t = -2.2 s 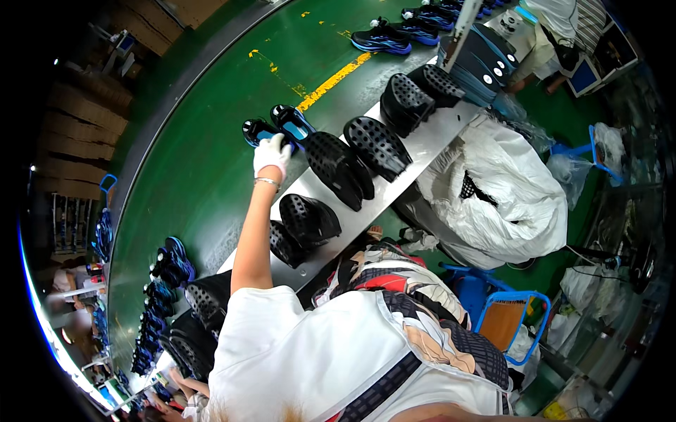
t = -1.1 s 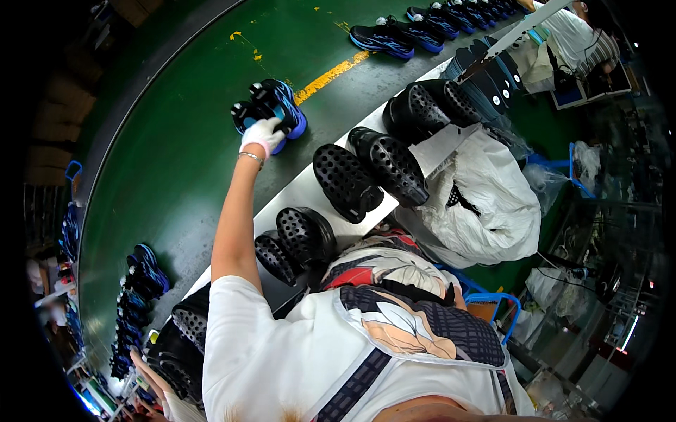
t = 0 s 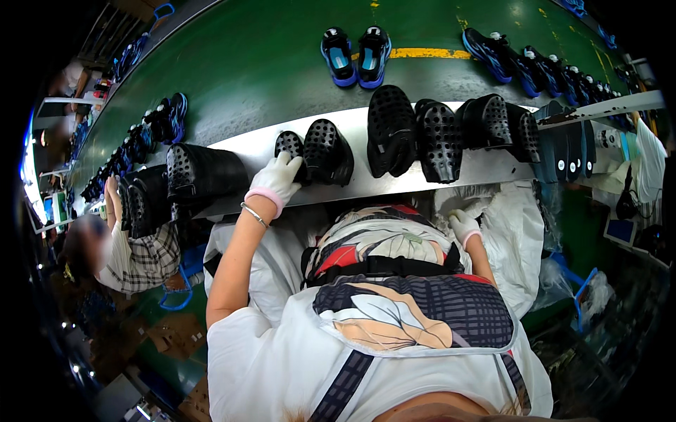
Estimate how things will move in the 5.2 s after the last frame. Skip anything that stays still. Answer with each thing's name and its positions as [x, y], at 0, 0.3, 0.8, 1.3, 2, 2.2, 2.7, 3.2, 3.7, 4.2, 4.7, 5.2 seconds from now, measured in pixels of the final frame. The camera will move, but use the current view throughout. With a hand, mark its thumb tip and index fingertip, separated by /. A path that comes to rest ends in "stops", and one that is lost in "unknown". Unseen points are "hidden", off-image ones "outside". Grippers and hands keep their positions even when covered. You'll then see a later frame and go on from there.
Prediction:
black and blue sneaker: [339, 57] [339, 57] [339, 57] [339, 57] [339, 57] [339, 57] [318, 54] [321, 56] [316, 58] [293, 66] [287, 71] [287, 71]
black perforated shoe insert: [289, 151] [288, 149] [282, 117] [400, 119] [278, 92] [293, 84] [331, 64] hidden hidden hidden hidden hidden
left hand: [297, 185]/[298, 161] [298, 185]/[297, 163] [296, 165]/[286, 129] [359, 161]/[348, 96] [242, 54]/[262, 60] [264, 51]/[284, 61] [329, 89]/[330, 79] [333, 90]/[332, 90] [328, 91]/[331, 89] [304, 90]/[301, 76] [277, 130]/[274, 119] [275, 124]/[269, 114]
right hand: [451, 216]/[449, 214] [448, 220]/[447, 218] [501, 191]/[493, 178] [455, 158]/[414, 143] [273, 100]/[302, 86] [286, 83]/[306, 77] [327, 60]/[340, 58] [320, 67]/[328, 65] [318, 57]/[321, 58] [322, 113]/[334, 110] [313, 166]/[318, 164] [304, 165]/[308, 151]

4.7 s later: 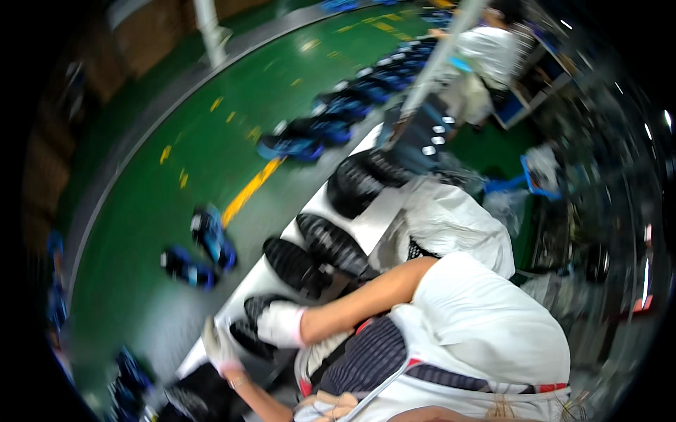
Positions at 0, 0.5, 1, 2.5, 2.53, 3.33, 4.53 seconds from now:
black and blue sneaker: [189, 268] [189, 268] hidden hidden hidden [170, 270] [159, 294]
black and blue sneaker: [214, 236] [214, 236] [214, 236] [214, 236] [214, 236] [214, 236] [196, 243]
black perforated shoe insert: [264, 310] [268, 304] [233, 273] [221, 237] [216, 237] [201, 249] hidden
left hand: [222, 320]/[211, 312] [216, 316]/[205, 310] [234, 288]/[210, 267] [210, 271]/[201, 260] [209, 273]/[200, 261] [221, 272]/[213, 263] [232, 257]/[228, 257]
right hand: [273, 331]/[275, 325] [267, 335]/[260, 323] [268, 318]/[266, 300] [251, 273]/[266, 253] [247, 272]/[260, 252] [224, 270]/[240, 253] [199, 250]/[204, 245]

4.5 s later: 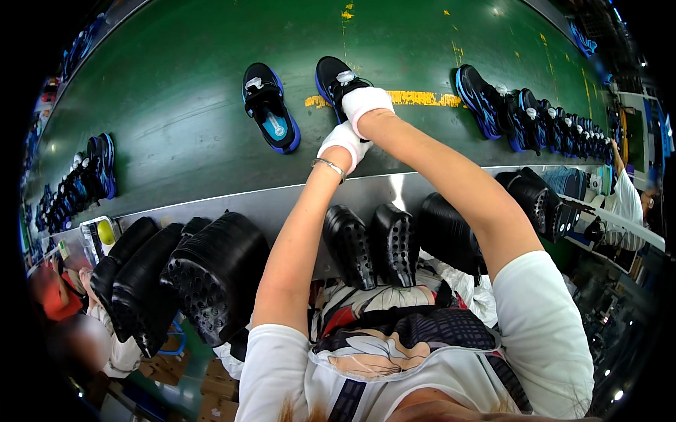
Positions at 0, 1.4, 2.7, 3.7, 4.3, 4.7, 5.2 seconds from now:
black and blue sneaker: [341, 90] [321, 103] [318, 114] stops
black and blue sneaker: [478, 101] [459, 98] [402, 116] stops
black and blue sneaker: [511, 118] [489, 92] [414, 102] stops
black perforated shoe insert: [353, 249] [353, 249] [353, 249] [380, 275] [438, 304] [411, 261] [423, 148]
left hand: [373, 139]/[361, 131] [337, 143]/[324, 126] [362, 274]/[361, 253] [372, 326]/[378, 313] [440, 330]/[434, 230] [414, 239]/[424, 217] [386, 158]/[380, 147]
right hand: [345, 101]/[349, 99] [487, 111]/[490, 110] [536, 232]/[535, 215] [534, 282]/[525, 264] [497, 303]/[472, 306] [445, 291]/[446, 256] [447, 182]/[453, 177]

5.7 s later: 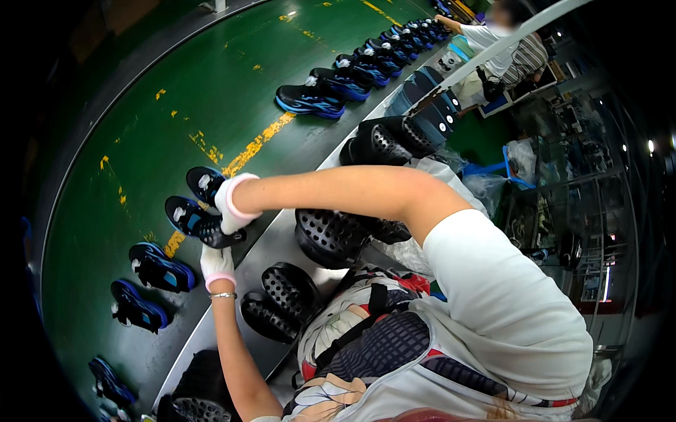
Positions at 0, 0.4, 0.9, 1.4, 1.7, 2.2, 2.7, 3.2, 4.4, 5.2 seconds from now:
black and blue sneaker: [193, 219] [185, 228] [176, 234] [173, 241] [174, 237] [172, 241] [175, 237] [177, 257] [175, 256] [192, 267]
black perforated shoe insert: [217, 231] [201, 233] hidden hidden hidden hidden hidden hidden hidden hidden
stack of black perforated shoe inserts: [331, 236] [331, 236] [331, 236] [331, 236] [331, 236] [331, 236] [331, 236] [331, 236] [331, 236] [309, 237]
left hand: [227, 243]/[221, 232] [227, 248]/[223, 242] [219, 256]/[212, 248] [219, 259]/[210, 253] [219, 259]/[212, 256] [219, 260]/[211, 258] [221, 258]/[214, 255] [212, 270]/[199, 266] [171, 265]/[159, 266] [283, 240]/[291, 235]
right hand: [230, 231]/[238, 216] [204, 234]/[209, 216] [191, 246]/[194, 244] [185, 252]/[186, 250] [191, 254]/[188, 248] [190, 252]/[186, 246] [191, 252]/[190, 246] [208, 231]/[218, 215] [379, 190]/[376, 183] [329, 260]/[325, 246]

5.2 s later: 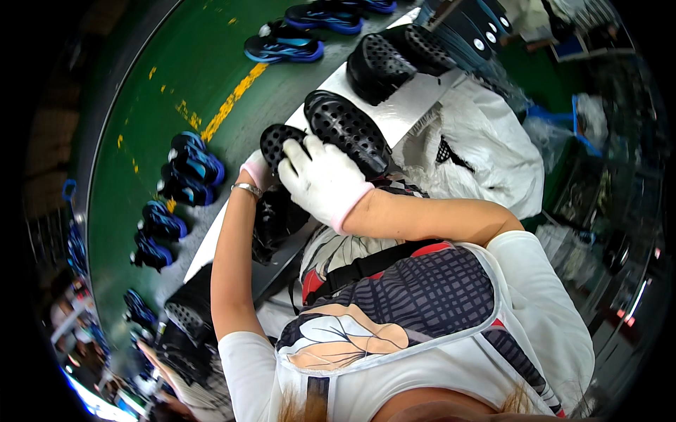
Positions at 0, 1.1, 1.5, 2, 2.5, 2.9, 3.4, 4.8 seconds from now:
stack of black perforated shoe inserts: [287, 153] [339, 193] [409, 206] [493, 166] [486, 155] [499, 153] stops
stack of black perforated shoe inserts: [348, 132] [348, 132] [348, 132] [348, 132] [348, 132] [348, 132] [341, 104] [482, 115]
left hand: [287, 155]/[297, 150] [329, 150]/[346, 175] [369, 159]/[374, 182] [478, 132]/[473, 135] [469, 154]/[462, 143] [420, 180]/[414, 173] [317, 108]/[329, 104] [448, 126]/[437, 118]
right hand: [301, 178]/[297, 163] [370, 240]/[367, 227] [434, 244]/[443, 223] [518, 179]/[516, 174] [487, 176]/[494, 172] [473, 148]/[477, 138] [339, 140]/[336, 101] [493, 126]/[491, 123]

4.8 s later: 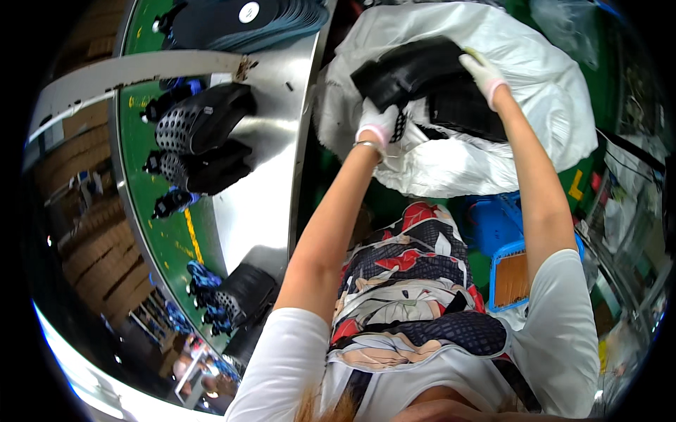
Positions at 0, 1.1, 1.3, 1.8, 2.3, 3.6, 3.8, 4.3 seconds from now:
stack of black perforated shoe inserts: [410, 72] [405, 100] [405, 100] [405, 100] [405, 100] hidden hidden hidden
blue-framed chair with brown seat: [518, 277] [526, 264] [532, 263] [533, 239] [485, 214] hidden hidden hidden
left hand: [391, 104]/[379, 97] [328, 253]/[327, 245] [325, 290]/[326, 285] [344, 318]/[344, 312] [349, 311]/[352, 306] [357, 317]/[365, 316] [346, 325]/[353, 325] [292, 299]/[276, 294]
right hand: [462, 58]/[462, 49] [482, 270]/[488, 260] [492, 261]/[495, 251] [489, 244]/[489, 241] [469, 211]/[469, 209] [453, 196]/[462, 194] [439, 195]/[450, 193] [344, 171]/[338, 171]

